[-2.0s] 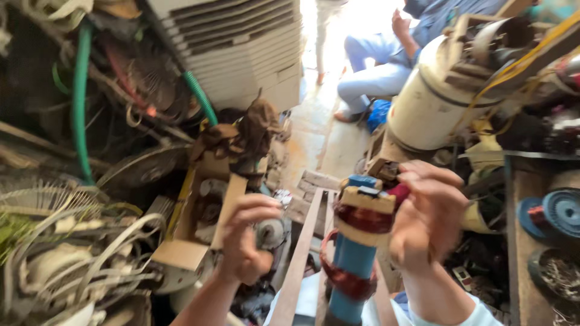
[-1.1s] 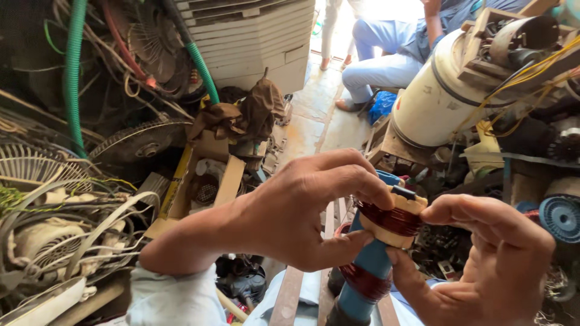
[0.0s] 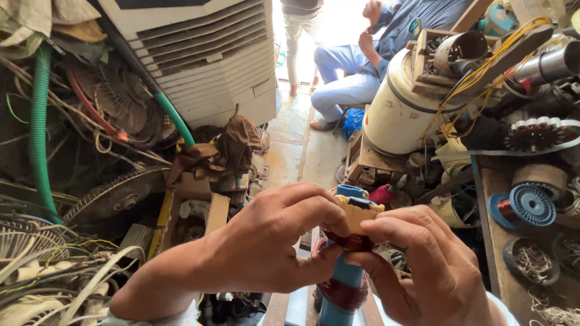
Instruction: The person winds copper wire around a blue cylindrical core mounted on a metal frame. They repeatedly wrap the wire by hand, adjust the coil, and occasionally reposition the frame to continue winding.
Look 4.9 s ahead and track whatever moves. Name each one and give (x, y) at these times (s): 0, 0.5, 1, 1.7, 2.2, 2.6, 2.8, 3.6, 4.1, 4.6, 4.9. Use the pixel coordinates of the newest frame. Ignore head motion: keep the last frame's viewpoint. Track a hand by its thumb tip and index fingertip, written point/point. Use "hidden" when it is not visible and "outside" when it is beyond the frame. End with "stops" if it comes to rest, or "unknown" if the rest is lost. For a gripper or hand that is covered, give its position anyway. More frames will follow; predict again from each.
metal winding frame with two blue pipes: (340, 294) (336, 283) (274, 226) (269, 159) (278, 143) (323, 140) (342, 146) (361, 133) (353, 131) (352, 132) (343, 135)
copper wire coil: (353, 241) (369, 245) (334, 152) (358, 107) (372, 106) (409, 104) (426, 113) (437, 102) (434, 100) (432, 101) (416, 101)
tan cardboard spacer: (359, 220) (388, 238) (347, 132) (384, 81) (389, 81) (443, 80) (465, 85) (486, 74) (481, 73) (479, 75) (467, 74)
tan cardboard spacer: hidden hidden hidden hidden (369, 132) (391, 133) (399, 136) (407, 132) (409, 130) (408, 131) (402, 133)
left hand: (336, 252)/(343, 230) (379, 235)/(348, 217) (332, 129)/(311, 128) (372, 73)/(361, 61) (379, 73)/(367, 56) (425, 71)/(408, 56) (440, 76)/(421, 63) (457, 72)/(436, 57) (455, 71)/(432, 55) (458, 68)/(434, 58) (457, 70)/(417, 60)
right hand: (355, 255)/(379, 223) (346, 189)/(330, 175) (332, 118)/(318, 120) (371, 91)/(356, 102) (380, 143)/(395, 134) (368, 133)/(406, 133) (382, 136)/(418, 137) (388, 133)/(420, 134) (387, 131)/(418, 133) (385, 131)/(415, 134) (393, 132)/(418, 133)

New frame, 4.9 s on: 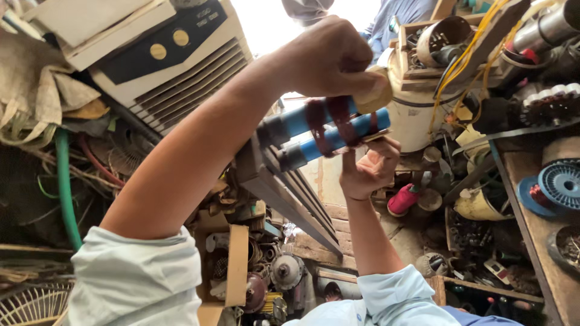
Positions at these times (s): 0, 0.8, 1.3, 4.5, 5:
metal winding frame with two blue pipes: (281, 165) (280, 167) (277, 169) (270, 180) (235, 194)
copper wire coil: (343, 120) (339, 137) (312, 144) (345, 131) (323, 136)
tan cardboard spacer: (362, 141) (376, 138) (471, 70) hidden hidden
left hand: (377, 81)/(339, 80) (348, 115)/(329, 84) (321, 125)/(333, 87) (336, 108)/(343, 101) (317, 110)/(317, 104)
right hand: (349, 144)/(372, 141) (388, 139)/(391, 119) (457, 102)/(516, 42) unknown

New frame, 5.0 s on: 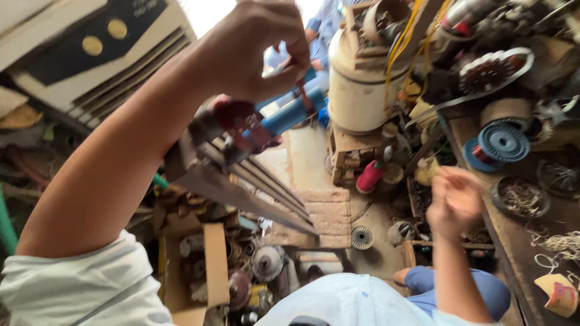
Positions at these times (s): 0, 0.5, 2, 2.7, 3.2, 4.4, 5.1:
metal winding frame with two blue pipes: (227, 163) (219, 167) (210, 145) (233, 156) (251, 154) (247, 138) (322, 283)
copper wire coil: (304, 95) (294, 99) (278, 100) (301, 85) (325, 82) (261, 81) (253, 168)
left hand: (296, 70)/(295, 65) (291, 70)/(293, 64) (273, 75)/(273, 57) (305, 98)/(299, 70) (332, 100)/(300, 74) (157, 121)/(200, 96) (297, 306)/(295, 299)
right hand: (447, 184)/(456, 177) (302, 144)/(318, 123) (302, 121)/(308, 113) (317, 120)/(305, 93) (333, 116)/(323, 85) (231, 9)/(238, 38) (283, 233)/(294, 229)

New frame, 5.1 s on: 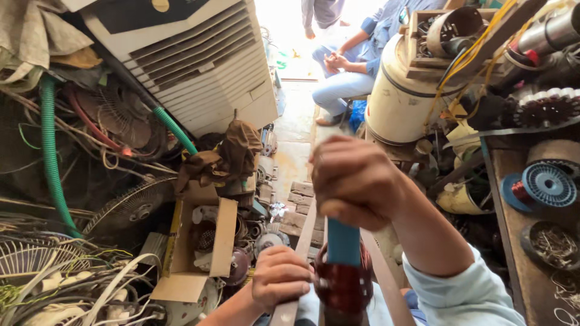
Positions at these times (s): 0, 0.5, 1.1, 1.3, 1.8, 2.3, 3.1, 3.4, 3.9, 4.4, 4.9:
metal winding frame with two blue pipes: (337, 276) (275, 266) stops
copper wire coil: (302, 142) (280, 230) (281, 222) (285, 222) (302, 221) (305, 217) (288, 209) (291, 204) (288, 236) (302, 235) (306, 227)
left hand: (306, 292)/(306, 284) (257, 269)/(259, 218) (285, 227)/(277, 215) (293, 214)/(283, 210) (256, 193)/(293, 189) (256, 205)/(294, 191) (287, 217)/(286, 193) (290, 209)/(284, 192) (286, 238)/(283, 230) (249, 222)/(293, 203) (263, 214)/(296, 197)
right hand: (322, 213)/(330, 212) (279, 247)/(313, 202) (289, 226)/(321, 210) (305, 206)/(317, 203) (344, 211)/(343, 190) (337, 219)/(339, 193) (311, 207)/(324, 191) (313, 208)/(324, 198) (312, 230)/(317, 224) (336, 225)/(336, 206) (329, 207)/(329, 195)

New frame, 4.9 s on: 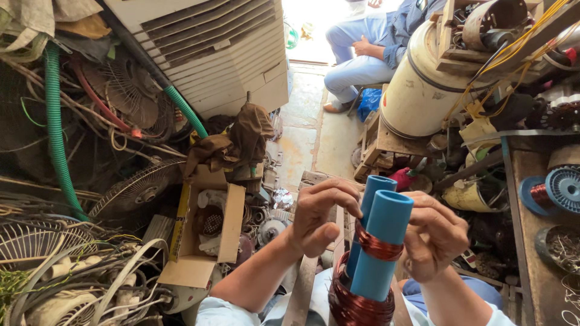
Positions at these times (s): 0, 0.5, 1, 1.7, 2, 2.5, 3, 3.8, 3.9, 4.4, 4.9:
metal winding frame with two blue pipes: (361, 285) (361, 285) (361, 285) (361, 285) (361, 285) (361, 285) (361, 285) (361, 285) (361, 285) (351, 271) (342, 121)
copper wire coil: (379, 245) (385, 245) (380, 252) (373, 262) (347, 236) (369, 223) (362, 216) (368, 226) (369, 228) hidden hidden
left hand: (333, 229)/(357, 207) (382, 257)/(377, 232) (379, 251)/(369, 242) (250, 232)/(256, 217) (312, 227)/(331, 203) (337, 205)/(348, 195) (340, 194)/(345, 194) (369, 222)/(360, 212) (372, 224)/(360, 215) (250, 200)/(244, 169) outside/(297, 290)
right hand: (406, 225)/(395, 207) (405, 257)/(411, 233) (394, 250)/(405, 243) (415, 292)/(395, 243) (394, 214)/(379, 200) (400, 215)/(389, 201) (389, 202)/(379, 194) (383, 218)/(390, 213) (382, 224)/(389, 219) (343, 261)/(350, 243) (387, 24)/(383, 49)

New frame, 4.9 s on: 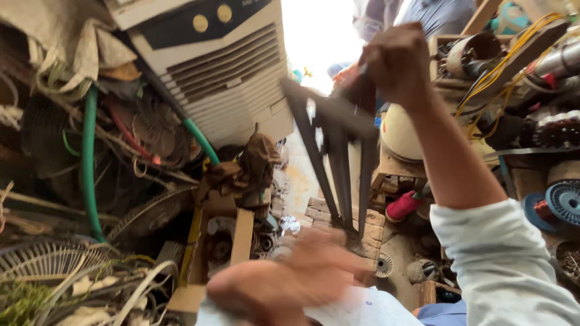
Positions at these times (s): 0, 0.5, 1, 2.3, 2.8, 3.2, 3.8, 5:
metal winding frame with two blue pipes: (340, 131) (363, 144) (361, 144) (358, 148) (350, 148) (350, 158) (361, 163) (353, 153)
copper wire coil: hidden hidden hidden (419, 145) (406, 132) (416, 135) (451, 143) (454, 147)
left hand: (284, 317)/(306, 256) outside outside/(443, 248) (453, 180)/(446, 133) (433, 165)/(425, 111) (443, 173)/(438, 104) (489, 181)/(479, 139) (451, 159)/(469, 134)
right hand: (371, 51)/(370, 72) (441, 80)/(431, 93) (445, 97)/(448, 112) (383, 159)/(369, 149) (404, 170)/(403, 155) (413, 176)/(415, 166) (456, 227)/(455, 222) (521, 137)/(493, 138)

